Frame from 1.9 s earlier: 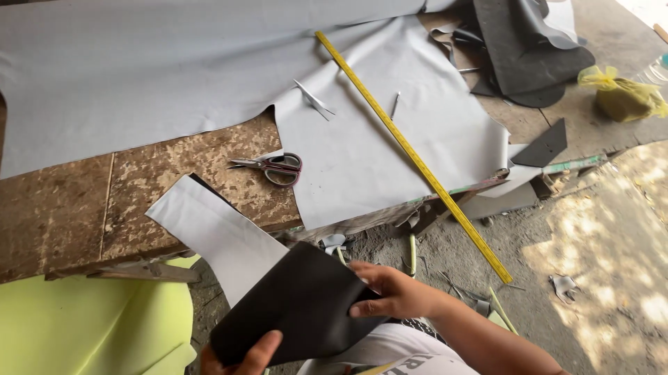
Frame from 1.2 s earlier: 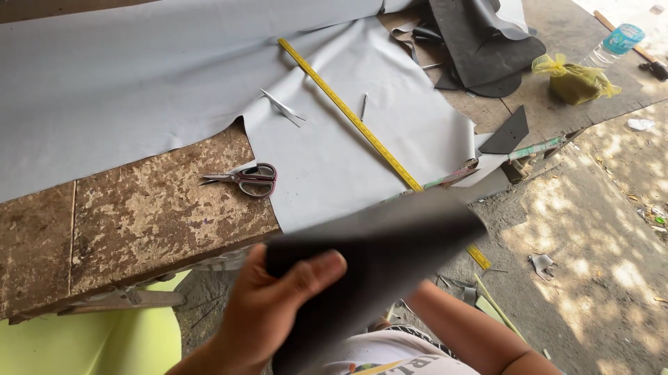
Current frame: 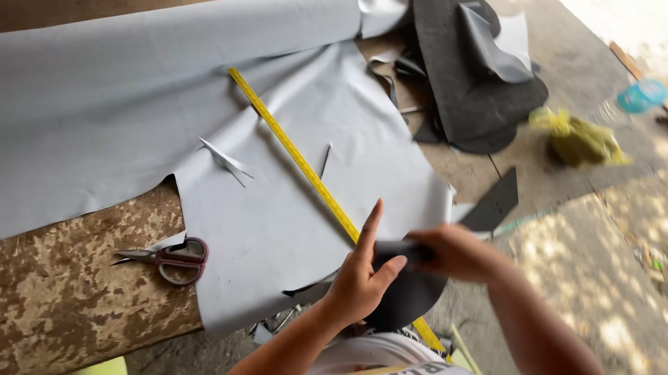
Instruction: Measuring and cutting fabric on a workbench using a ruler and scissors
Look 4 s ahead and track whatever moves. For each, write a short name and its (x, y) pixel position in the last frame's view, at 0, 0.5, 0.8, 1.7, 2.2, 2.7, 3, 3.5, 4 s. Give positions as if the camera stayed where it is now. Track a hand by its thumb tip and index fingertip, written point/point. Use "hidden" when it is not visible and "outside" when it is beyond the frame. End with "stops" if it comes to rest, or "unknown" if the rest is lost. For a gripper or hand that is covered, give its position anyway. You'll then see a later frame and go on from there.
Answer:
black and grey cut fabric pieces: (405, 279) (448, 130) (463, 78) stops
long yellow ruler: (329, 202) (329, 202) (329, 202) (329, 202) (329, 202) (406, 194) (385, 193) (414, 183) (415, 222)
large grey fabric sheet: (292, 161) (292, 161) (292, 161) (289, 164) (269, 156) (269, 173) (266, 169) (291, 172) (295, 169)
left hand: (399, 261)/(376, 206) (264, 242)/(256, 230) (202, 198)/(190, 193) (156, 140)/(155, 144) (211, 206)/(193, 189) (163, 235)/(149, 224) (209, 239)/(187, 228) (244, 248)/(225, 238) (194, 247)/(176, 240)
right hand: (416, 270)/(415, 248) (466, 127)/(470, 116) (414, 170)/(424, 155) (397, 165)/(410, 165) (347, 208)/(359, 191) (402, 207)/(420, 207) (391, 212)/(406, 214) (434, 192)/(437, 182) (444, 220)/(437, 207)

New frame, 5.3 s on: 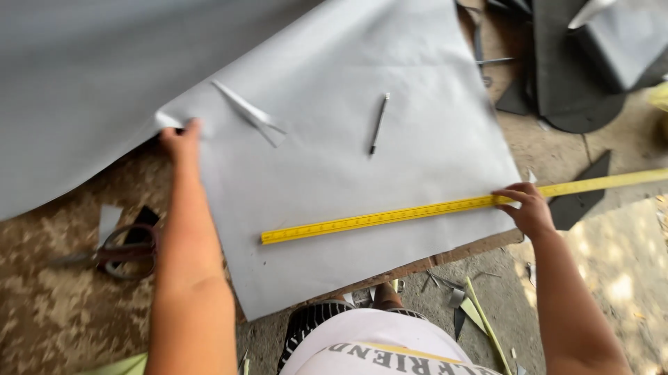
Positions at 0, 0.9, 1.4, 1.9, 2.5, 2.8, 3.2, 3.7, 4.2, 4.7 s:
long yellow ruler: (480, 202) (408, 211) (412, 211) (412, 210) (414, 215) (416, 212) (421, 211) (418, 211) (413, 210) (420, 206)
black and silver pen: (379, 124) (379, 124) (379, 124) (375, 138) (511, 201) (480, 213) (481, 216) (478, 210) (498, 190) (496, 174)
large grey fabric sheet: (334, 141) (311, 128) stops
left hand: (191, 118)/(177, 121) (208, 260)/(196, 252) (216, 262)/(191, 256) (212, 264)/(186, 258) (211, 268)/(188, 262) (211, 268)/(188, 262) (210, 264)/(188, 259) (211, 263)/(195, 257) stops
right hand: (496, 206)/(493, 193) (444, 207)/(437, 195) (436, 197)/(430, 185) (382, 138)/(383, 134) (512, 192)/(497, 184) (465, 207)/(468, 191) (469, 208)/(470, 189) (472, 203)/(476, 190) (487, 176)/(486, 177) (473, 179)/(470, 179)

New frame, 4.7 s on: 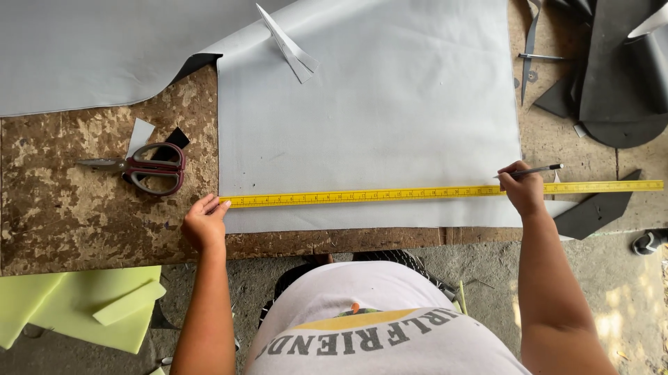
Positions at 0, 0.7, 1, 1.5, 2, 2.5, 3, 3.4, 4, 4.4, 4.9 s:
long yellow ruler: (441, 193) (446, 193) (451, 179) (432, 120) (448, 96) (451, 99) (445, 111) (427, 117) outside (285, 291) (278, 290)
black and silver pen: (530, 171) (515, 174) (523, 193) (508, 139) (492, 112) (508, 97) (509, 83) (465, 127) (434, 129) (376, 94) (324, 79)
forked white fabric scrap: (288, 47) (288, 47) (288, 47) (288, 47) (288, 47) (288, 47) (288, 47) (288, 47) (288, 47) (288, 47) (309, 62)
left hand: (228, 203)/(214, 195) (229, 205)/(208, 196) (233, 181)/(223, 171) (229, 116)/(221, 105) (224, 108)/(209, 99) (222, 108)/(208, 99) (219, 111)/(210, 101) (293, 149)/(286, 146) (29, 279)/(62, 265) (279, 310)/(288, 316) (276, 305)/(284, 305)
right hand: (502, 175)/(499, 175) (497, 174)/(494, 170) (498, 183)/(503, 174) (489, 131)/(492, 121) (476, 100)/(479, 91) (492, 81)/(497, 81) (483, 74)/(483, 89) (439, 122)/(439, 111) (396, 119)/(385, 118) (352, 77)/(362, 83) (308, 66)/(319, 60)

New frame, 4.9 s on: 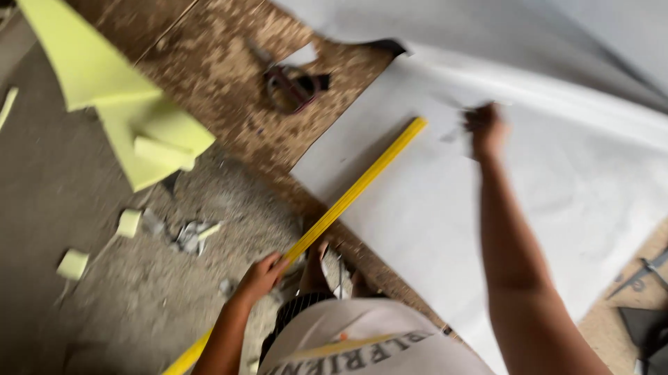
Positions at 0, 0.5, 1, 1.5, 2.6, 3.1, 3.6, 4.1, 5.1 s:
long yellow ruler: (297, 250) (310, 249) (306, 257) (304, 261) (308, 250) (315, 248) (391, 319) (392, 324) (393, 332)
black and silver pen: (472, 133) (591, 297) (450, 193) (435, 171) (469, 98) (495, 143) (610, 310) (579, 290) (573, 200)
left hand: (288, 259)/(291, 264) (317, 243)/(314, 240) (314, 249)/(315, 242) (311, 251)/(312, 246) (308, 252)/(312, 253) (310, 254)/(315, 246) (386, 324)/(383, 316) (393, 328)/(386, 317) (395, 337)/(394, 330)
right hand: (471, 114)/(484, 118) (580, 270)/(569, 259) (423, 185)/(419, 180) (413, 176)/(411, 170) (460, 102)/(456, 102) (487, 138)/(486, 139) (603, 291)/(596, 286) (558, 276)/(562, 270) (554, 202)/(554, 203)

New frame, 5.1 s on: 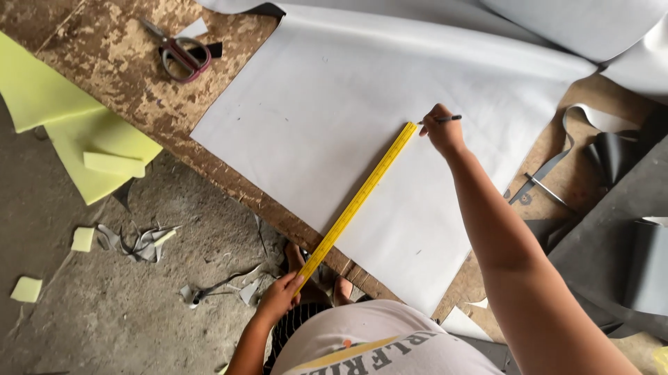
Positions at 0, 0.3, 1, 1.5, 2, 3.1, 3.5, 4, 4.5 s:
long yellow ruler: (303, 274) (301, 276) outside (396, 234) (386, 211) (383, 193) (388, 196) (396, 184) (434, 148)
black and silver pen: (440, 120) (440, 112) (418, 201) (486, 298) (469, 284) (273, 98) (418, 223) (466, 254) (495, 193)
left hand: (301, 277)/(307, 275) (298, 276)/(304, 275) outside (260, 139)/(262, 128) (265, 114)/(231, 86) (274, 123)/(239, 95) (273, 119)/(238, 92) (284, 97)/(258, 71) (317, 74)/(283, 47)
right hand: (426, 125)/(426, 125) (438, 121)/(435, 122) (377, 199)/(413, 157) (472, 292)/(476, 276) (457, 275)/(462, 263) (264, 89)/(263, 95) (406, 206)/(402, 206) (464, 245)/(461, 243) (486, 194)/(485, 189)

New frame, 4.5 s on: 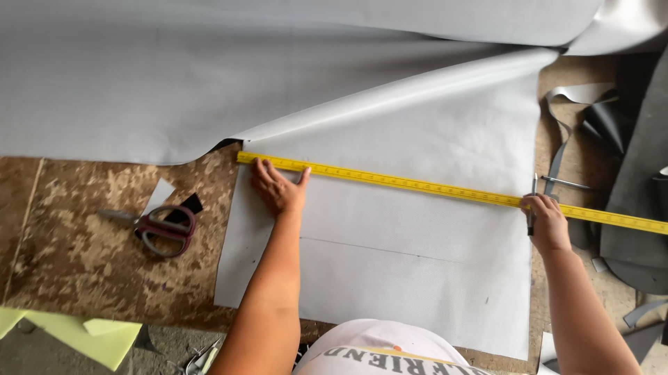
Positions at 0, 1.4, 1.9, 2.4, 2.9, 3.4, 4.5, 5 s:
long yellow ruler: (459, 193) (485, 166) (500, 345) (513, 347) (538, 306) (533, 290) (618, 246) (625, 306)
black and silver pen: (532, 205) (547, 187) outside outside (557, 318) (528, 234) (588, 255) (571, 243)
left hand: (308, 168)/(263, 159) (309, 164)/(270, 152) (300, 163)/(279, 151) (486, 275)/(491, 227) (484, 278)/(488, 226) (482, 275)/(485, 224) (185, 215)/(171, 216) (176, 227)/(153, 241)
right hand: (524, 208)/(521, 204) (521, 198)/(526, 187) outside/(517, 373) outside (534, 307)/(537, 302) (511, 226)/(504, 233) (582, 275)/(572, 248) (499, 269)/(495, 255)

